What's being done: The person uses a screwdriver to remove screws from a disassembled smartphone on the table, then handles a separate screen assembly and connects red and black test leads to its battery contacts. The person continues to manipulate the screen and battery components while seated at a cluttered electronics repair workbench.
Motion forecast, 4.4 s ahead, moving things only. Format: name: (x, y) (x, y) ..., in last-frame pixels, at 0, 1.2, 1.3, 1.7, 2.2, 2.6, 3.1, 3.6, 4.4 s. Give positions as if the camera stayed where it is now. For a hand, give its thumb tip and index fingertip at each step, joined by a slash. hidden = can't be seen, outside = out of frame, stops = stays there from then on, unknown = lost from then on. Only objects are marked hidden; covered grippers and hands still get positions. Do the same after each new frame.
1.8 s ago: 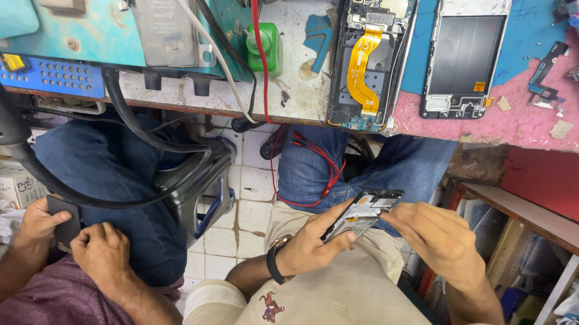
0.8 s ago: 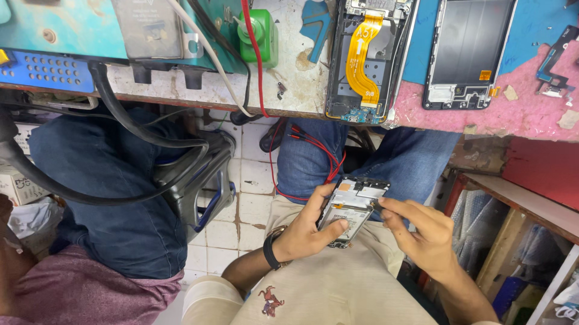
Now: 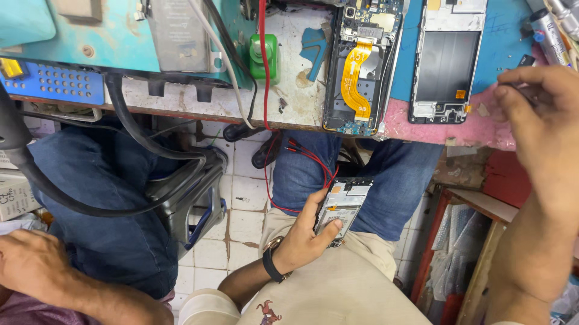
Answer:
phone screen assembly with black and silver frame: (342, 211) (343, 203) (343, 202) (340, 205) (318, 194) (320, 198) (321, 199) (326, 201) (327, 202)
silver Samsung phone battery: (337, 222) (341, 216) (341, 215) (338, 217) (323, 207) (325, 211) (326, 211) (329, 213) (330, 214)
small dark razor blade: (525, 93) (393, 213) (387, 222) (395, 225) (369, 222) (364, 219) (366, 223) (358, 222) (360, 223)
left hand: (339, 223)/(333, 190) (322, 206)/(337, 171) (321, 204)/(336, 168) (336, 217)/(335, 177) (321, 207)/(310, 167) (324, 213)/(315, 172) (325, 215)/(316, 174) (333, 220)/(327, 178) (335, 220)/(334, 182)
right hand: (506, 97)/(511, 88) (396, 211)/(388, 200) (391, 216)/(383, 205) (396, 228)/(408, 211) (370, 228)/(379, 215) (361, 224)/(371, 212) (360, 223)/(371, 215) (362, 225)/(361, 216) (364, 227)/(368, 218)

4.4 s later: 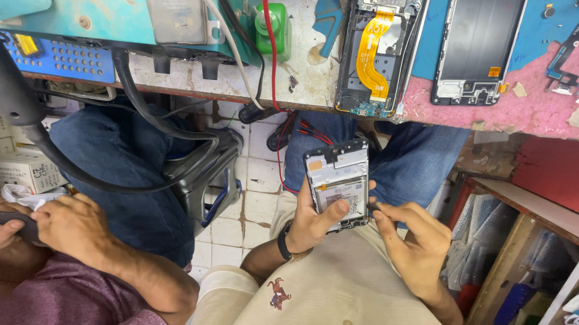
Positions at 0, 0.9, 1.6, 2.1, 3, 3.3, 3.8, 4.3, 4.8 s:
phone screen assembly with black and silver frame: (338, 186) (337, 190) (340, 191) (339, 190) (331, 182) (326, 189) (367, 205) (359, 199) (360, 201)
silver Samsung phone battery: (341, 199) (338, 205) (340, 209) (341, 210) (355, 209) (413, 165) (389, 207) (372, 203) (375, 206)
small dark razor blade: (373, 209) (369, 218) (369, 219) (368, 218) (395, 218) (458, 186) (429, 228) (559, 177) outside
left hand: (346, 205)/(346, 165) (328, 207)/(358, 183) (335, 222)/(368, 193) (339, 216)/(367, 196) (348, 209)/(354, 178) (329, 204)/(345, 169) (364, 210)/(360, 190) (358, 193)/(356, 198) (363, 196)/(362, 198)
right hand: (377, 214)/(381, 204) (377, 216)/(373, 211) (370, 215)/(366, 208) (371, 219)/(370, 214) (376, 218)/(380, 205) (433, 184)/(438, 175) (409, 222)/(417, 215) outside outside

